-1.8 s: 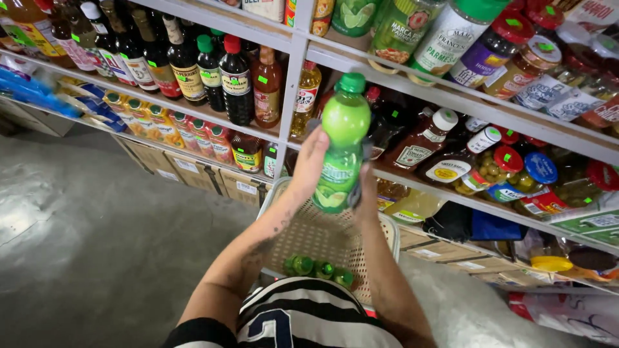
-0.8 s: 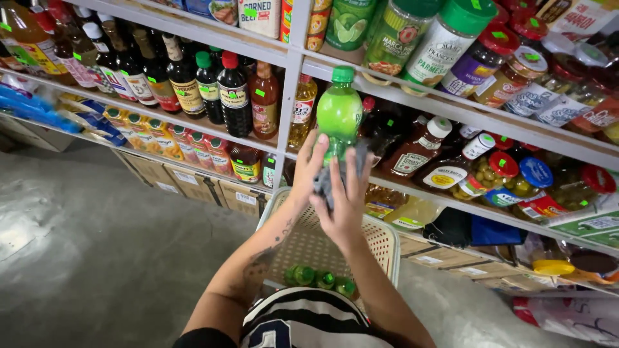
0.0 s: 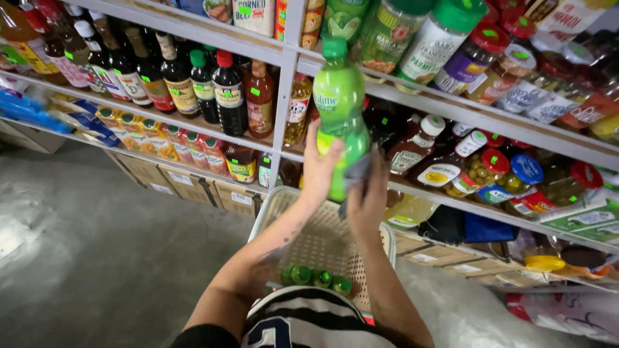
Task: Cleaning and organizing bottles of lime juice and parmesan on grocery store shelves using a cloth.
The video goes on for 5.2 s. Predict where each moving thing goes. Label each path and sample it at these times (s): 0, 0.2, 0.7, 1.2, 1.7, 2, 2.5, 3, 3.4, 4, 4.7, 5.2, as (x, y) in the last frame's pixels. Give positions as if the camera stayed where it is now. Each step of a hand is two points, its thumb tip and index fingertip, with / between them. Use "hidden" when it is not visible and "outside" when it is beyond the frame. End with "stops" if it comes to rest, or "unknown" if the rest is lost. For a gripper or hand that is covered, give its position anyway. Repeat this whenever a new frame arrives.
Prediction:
green lime juice bottle: (341, 121) (355, 147) (343, 113) (334, 125) (344, 128) (348, 148) (322, 119) (337, 134) (345, 157) (344, 139) (343, 143) (344, 137)
gray cleaning cloth: (357, 176) (381, 140) (370, 178) (364, 164) (346, 161) (363, 120) (363, 182) (346, 129) (346, 107) (341, 137) (372, 122) (374, 157)
left hand: (342, 143)/(327, 119) (342, 157)/(335, 138) (338, 138)/(321, 101) (321, 131)/(320, 111) (325, 136)/(324, 120) (329, 145)/(330, 131) (291, 127)/(305, 105) (328, 152)/(326, 126) (339, 152)/(326, 134) (333, 157)/(331, 130) (321, 139)/(328, 126) (317, 131)/(331, 122)
right hand: (357, 177)/(377, 150) (387, 130)/(392, 99) (380, 167)/(377, 147) (372, 147)/(364, 133) (339, 166)/(373, 134) (361, 124)/(374, 99) (381, 162)/(359, 140) (321, 157)/(328, 127) (338, 107)/(364, 76) (299, 168)/(306, 133) (371, 126)/(363, 108) (364, 140)/(354, 140)

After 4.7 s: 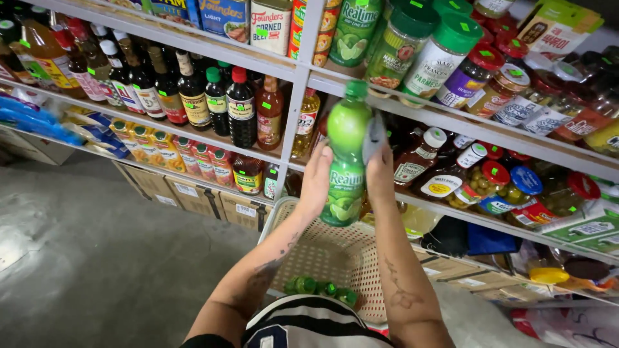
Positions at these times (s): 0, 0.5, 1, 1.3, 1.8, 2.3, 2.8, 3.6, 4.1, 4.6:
green lime juice bottle: (346, 157) (347, 151) (358, 166) (361, 165) (369, 158) (365, 171) (373, 137) (408, 142) (419, 27) (391, 21)
gray cleaning cloth: (373, 137) (375, 171) (375, 160) (373, 227) (394, 207) (381, 169) (386, 194) (362, 198) (368, 104) (355, 104)
left hand: (326, 152)/(332, 141) (323, 145)/(335, 136) (352, 178)/(343, 153) (351, 165)/(350, 150) (351, 158)/(368, 144) (356, 163)/(360, 150) (377, 155)/(357, 129) (400, 171)/(400, 115) (388, 71)/(374, 11) (362, 66)/(346, 21)
right hand: (372, 140)/(365, 124) (365, 155)/(356, 154) (370, 162)/(390, 141) (382, 205)/(379, 191) (390, 201)/(378, 178) (389, 180)/(388, 163) (388, 198)/(403, 182) (355, 187)/(384, 154) (375, 67)/(437, 35) (359, 72)/(412, 45)

